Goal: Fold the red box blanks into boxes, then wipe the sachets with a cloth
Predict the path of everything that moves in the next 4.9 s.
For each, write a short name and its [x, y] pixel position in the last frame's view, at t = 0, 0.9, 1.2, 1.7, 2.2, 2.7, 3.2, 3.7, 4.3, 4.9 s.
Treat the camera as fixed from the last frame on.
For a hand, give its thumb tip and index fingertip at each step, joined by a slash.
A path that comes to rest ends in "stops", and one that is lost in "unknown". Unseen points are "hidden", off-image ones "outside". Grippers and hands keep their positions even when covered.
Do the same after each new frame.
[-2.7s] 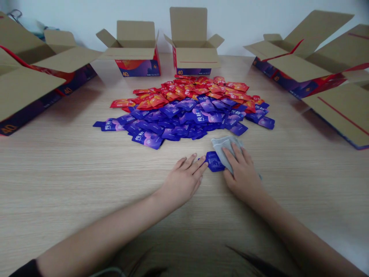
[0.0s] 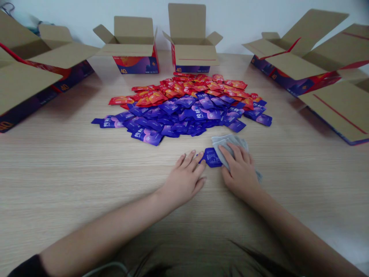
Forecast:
grey cloth: [232, 152] [231, 152] [225, 150] [225, 157] [238, 152] [246, 153] [248, 146] [215, 148] [215, 147] [222, 143]
purple sachet: [214, 157] [215, 157] [210, 158] [209, 158] [218, 155] [220, 154] [221, 154] [234, 148] [234, 148] [213, 156]
right hand: [222, 165]/[218, 148] [227, 167]/[220, 148] [223, 165]/[216, 152] [227, 161]/[234, 157] [244, 155]/[244, 152] [258, 152]/[270, 135] [253, 160]/[247, 142] [212, 168]/[202, 152] [210, 164]/[202, 149] [221, 158]/[215, 144]

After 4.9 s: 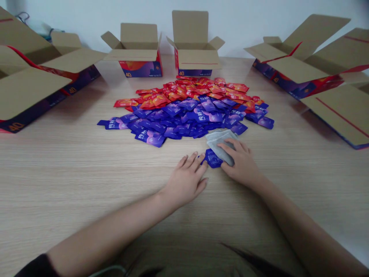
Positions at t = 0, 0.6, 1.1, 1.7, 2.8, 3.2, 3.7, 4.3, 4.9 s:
grey cloth: [224, 145] [209, 150] [229, 147] [236, 149] [218, 150] [233, 149] [237, 148] [231, 150] [212, 153]
purple sachet: [214, 158] [232, 154] [216, 158] [218, 157] [236, 152] [216, 157] [219, 157] [216, 157] [233, 152]
right hand: [222, 161]/[217, 147] [212, 167]/[205, 153] [225, 161]/[221, 147] [229, 164]/[226, 147] [218, 170]/[211, 153] [226, 164]/[223, 147] [234, 161]/[231, 145] [227, 166]/[223, 147] [215, 171]/[208, 153]

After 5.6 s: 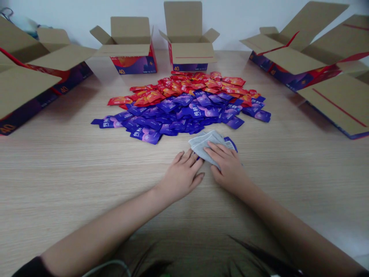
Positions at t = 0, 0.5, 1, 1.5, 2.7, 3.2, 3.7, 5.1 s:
grey cloth: [210, 146] [235, 146] [231, 146] [231, 147] [211, 153] [201, 156] [222, 153] [229, 153]
purple sachet: [230, 144] [211, 153] [207, 152] [216, 165] [198, 169] [225, 158] [207, 165] [210, 164]
left hand: [203, 175]/[204, 160] [202, 161]/[197, 149] [198, 158]/[196, 153] [210, 179]/[205, 161] [200, 190]/[196, 170] [201, 191]/[197, 173] [201, 190]/[196, 169] [202, 188]/[196, 167]
right hand: [215, 163]/[206, 149] [243, 151]/[231, 141] [235, 157]/[228, 146] [236, 156]/[230, 143] [205, 171]/[201, 153] [200, 176]/[193, 158] [216, 169]/[211, 152] [224, 167]/[221, 149]

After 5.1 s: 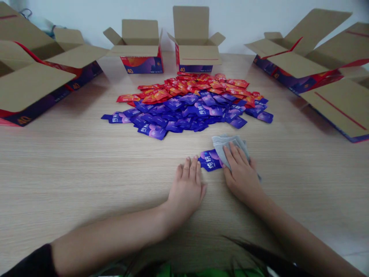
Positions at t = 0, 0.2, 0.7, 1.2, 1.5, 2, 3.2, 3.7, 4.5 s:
grey cloth: [231, 151] [212, 150] [235, 149] [205, 154] [222, 150] [227, 149] [230, 149] [235, 150] [218, 157]
purple sachet: [212, 160] [203, 165] [214, 158] [226, 154] [208, 160] [211, 159] [211, 158] [214, 156] [200, 154]
right hand: [225, 164]/[224, 147] [210, 169]/[204, 152] [229, 162]/[227, 145] [207, 174]/[198, 158] [220, 169]/[213, 152] [222, 166]/[219, 148] [226, 168]/[221, 150] [232, 167]/[226, 149] [232, 174]/[217, 165]

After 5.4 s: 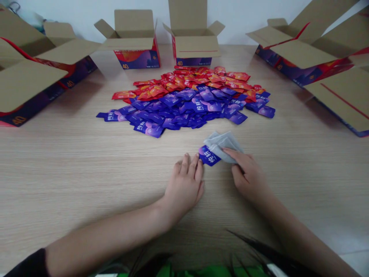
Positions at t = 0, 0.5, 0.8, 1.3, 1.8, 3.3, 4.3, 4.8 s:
grey cloth: [225, 146] [224, 147] [218, 148] [229, 147] [237, 147] [243, 145] [231, 145] [207, 142]
purple sachet: [210, 155] [210, 163] [211, 166] [214, 160] [217, 158] [219, 155] [213, 157] [198, 163]
left hand: [202, 181]/[201, 162] [204, 181]/[206, 162] [204, 181]/[204, 163] [203, 181]/[205, 162] [202, 180]/[203, 161] [205, 171]/[208, 165] [203, 179]/[205, 164] [195, 172]/[196, 154]
right hand: [237, 164]/[224, 151] [220, 166]/[215, 149] [218, 170]/[208, 154] [224, 167]/[217, 150] [233, 163]/[228, 147] [247, 157]/[246, 137] [230, 161]/[221, 147] [212, 158]/[199, 145]

